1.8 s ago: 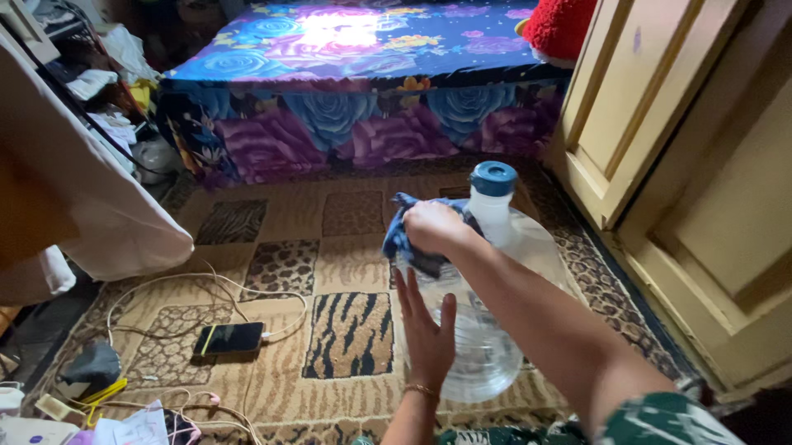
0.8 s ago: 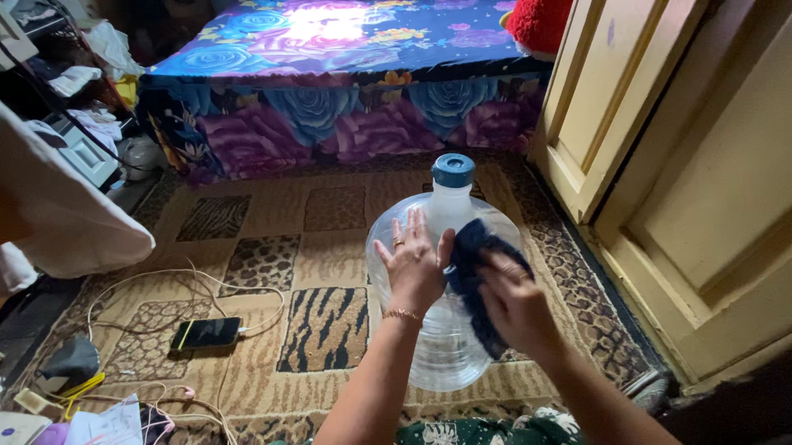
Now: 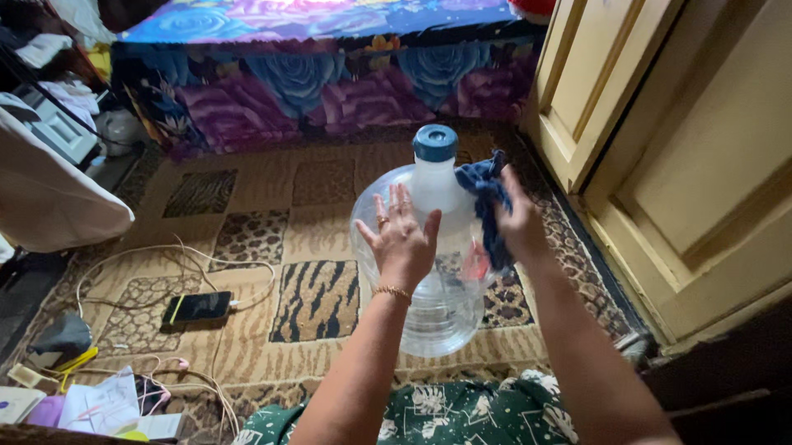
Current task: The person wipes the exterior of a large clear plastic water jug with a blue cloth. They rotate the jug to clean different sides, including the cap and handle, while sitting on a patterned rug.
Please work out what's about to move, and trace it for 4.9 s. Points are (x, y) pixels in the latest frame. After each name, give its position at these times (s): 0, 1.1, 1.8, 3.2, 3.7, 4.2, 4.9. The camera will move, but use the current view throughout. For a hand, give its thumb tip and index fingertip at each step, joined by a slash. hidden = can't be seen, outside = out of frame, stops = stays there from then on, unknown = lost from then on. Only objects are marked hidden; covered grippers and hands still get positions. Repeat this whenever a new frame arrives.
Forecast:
blue cloth: (489, 204) (475, 207) (481, 194) (479, 187) (471, 242) (479, 189) (474, 198)
left hand: (435, 212)/(399, 186) (423, 209)/(397, 184) (434, 208)/(401, 184) (425, 204)/(398, 184) (429, 211)/(398, 187) (430, 203)/(399, 183) (454, 180)/(412, 163)
right hand: (496, 201)/(501, 171) (472, 213)/(480, 187) (465, 169)/(456, 163) (481, 177)/(480, 165) (468, 259)/(471, 228) (482, 179)/(483, 166) (476, 191)/(473, 182)

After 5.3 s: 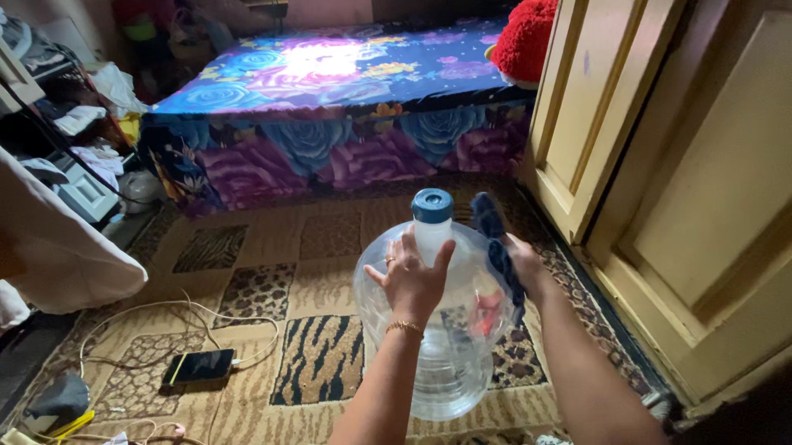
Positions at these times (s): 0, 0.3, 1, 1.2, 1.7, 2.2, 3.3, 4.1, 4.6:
blue cloth: (499, 250) (494, 287) (478, 250) (467, 285) (387, 296) (399, 279) (386, 270) (370, 301) (380, 254)
large clear water jug with blue cap: (434, 307) (431, 308) (432, 306) (428, 310) (430, 323) (431, 306) stops
left hand: (453, 246)/(411, 225) (448, 243)/(411, 226) (430, 233)/(408, 219) (407, 231)/(402, 219) (410, 330)/(396, 293) (432, 289)/(411, 257) (412, 262)/(401, 238) (398, 303)/(382, 275) (382, 233)/(385, 232)
right hand: (500, 240)/(488, 241) (493, 298)/(499, 273) (487, 243)/(484, 238) (449, 303)/(462, 273) (404, 291)/(392, 294) (465, 234)/(457, 226) (464, 248)/(456, 231) (453, 251)/(456, 231) (450, 251)/(458, 230)

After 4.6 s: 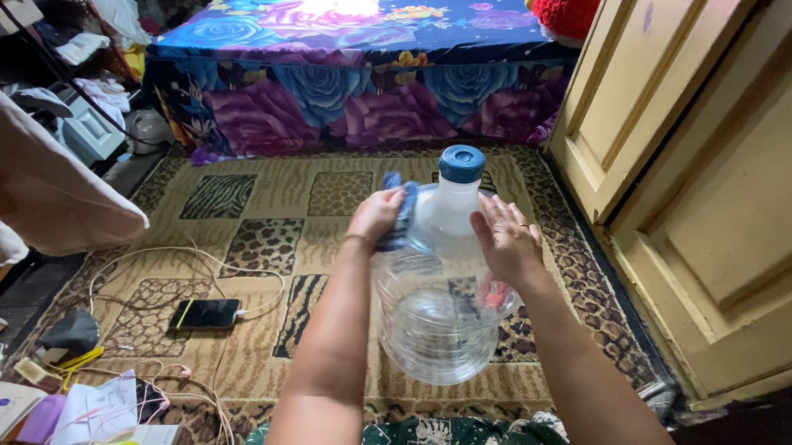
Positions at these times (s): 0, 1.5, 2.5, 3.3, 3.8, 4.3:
blue cloth: (397, 215) (387, 273) (376, 266) (376, 248) (469, 278) (491, 268)
large clear water jug with blue cap: (444, 269) (450, 274) (448, 274) (450, 272) (460, 294) (454, 272)
left hand: (401, 194)/(403, 192) (427, 280)/(402, 249) (396, 256)/(379, 238) (393, 236)/(383, 223) (455, 244)/(453, 229) (447, 231)/(426, 204)
right hand: (475, 218)/(484, 196) (477, 220)/(487, 197) (476, 218)/(486, 195) (477, 216)/(487, 192) (483, 278)/(489, 218) (490, 275)/(502, 241)

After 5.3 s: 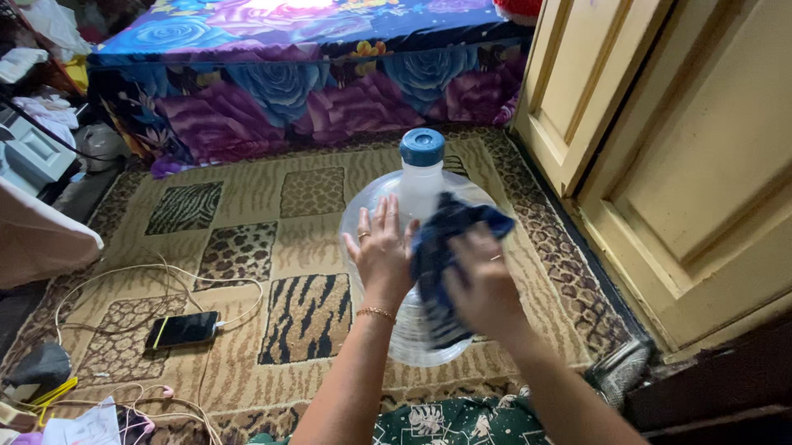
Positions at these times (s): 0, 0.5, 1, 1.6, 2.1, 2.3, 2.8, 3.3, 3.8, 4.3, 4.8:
blue cloth: (452, 257) (470, 213) (454, 251) (471, 209) (455, 250) (437, 259) (472, 202) (436, 267) (470, 202) (422, 263) (488, 220)
left hand: (412, 225)/(391, 195) (415, 224)/(391, 195) (409, 224)/(386, 196) (414, 224)/(391, 195) (387, 217)/(371, 196) (386, 216)/(371, 196) (381, 213)/(372, 194) (382, 214)/(369, 193) (386, 212)/(368, 192) (385, 213)/(376, 192) (393, 211)/(377, 189)
right hand: (447, 267)/(458, 236) (466, 185)/(469, 172) (450, 260)/(456, 234) (464, 180)/(468, 167) (450, 260)/(458, 231) (429, 285)/(437, 255) (464, 171)/(462, 168) (431, 292)/(433, 264) (467, 172)/(468, 164) (405, 286)/(410, 258) (489, 188)/(491, 179)

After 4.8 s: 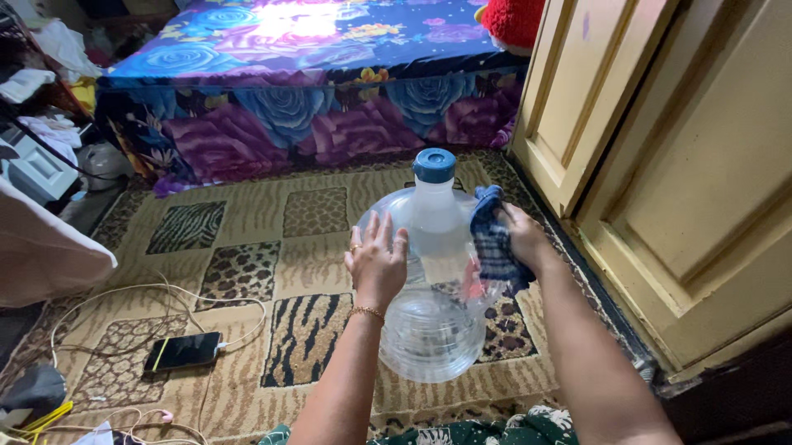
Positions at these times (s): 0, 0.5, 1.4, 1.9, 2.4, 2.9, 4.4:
blue cloth: (495, 241) (462, 276) (489, 248) (414, 250) (406, 239) (398, 208) (358, 249)
left hand: (403, 233)/(386, 211) (402, 235)/(387, 212) (399, 229)/(387, 211) (353, 238)/(359, 211) (432, 243)/(411, 205) (407, 179)/(408, 186) (351, 221)/(362, 225)
right hand: (497, 210)/(497, 201) (441, 317)/(459, 274) (495, 228)/(496, 212) (377, 270)/(383, 238) (482, 199)/(477, 187) (464, 209)/(465, 194) (460, 208)/(462, 194)

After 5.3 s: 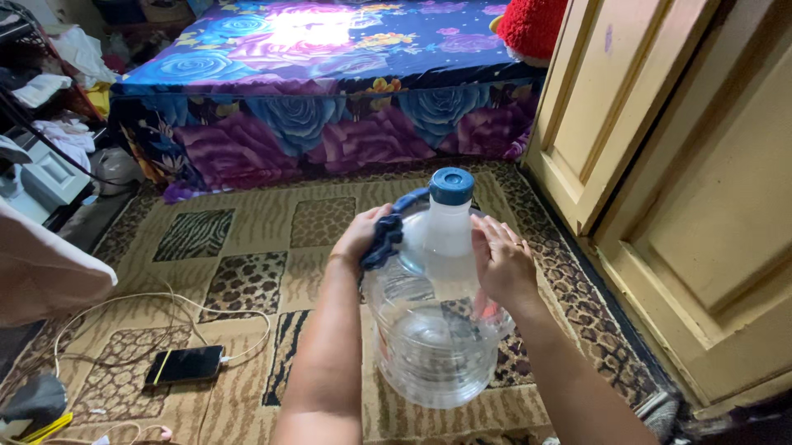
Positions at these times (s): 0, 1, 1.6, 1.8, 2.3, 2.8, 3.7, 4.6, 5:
blue cloth: (387, 232) (405, 243) (372, 285) (394, 311) (406, 236) (376, 259) (396, 225) (423, 274) (405, 234)
left hand: (388, 205)/(399, 216) (417, 218)/(414, 204) (357, 255)/(370, 257) (394, 307)/(368, 284) (424, 207)/(421, 201) (376, 227)/(377, 234) (410, 222)/(410, 205) (456, 297)/(437, 257) (398, 204)/(398, 203)

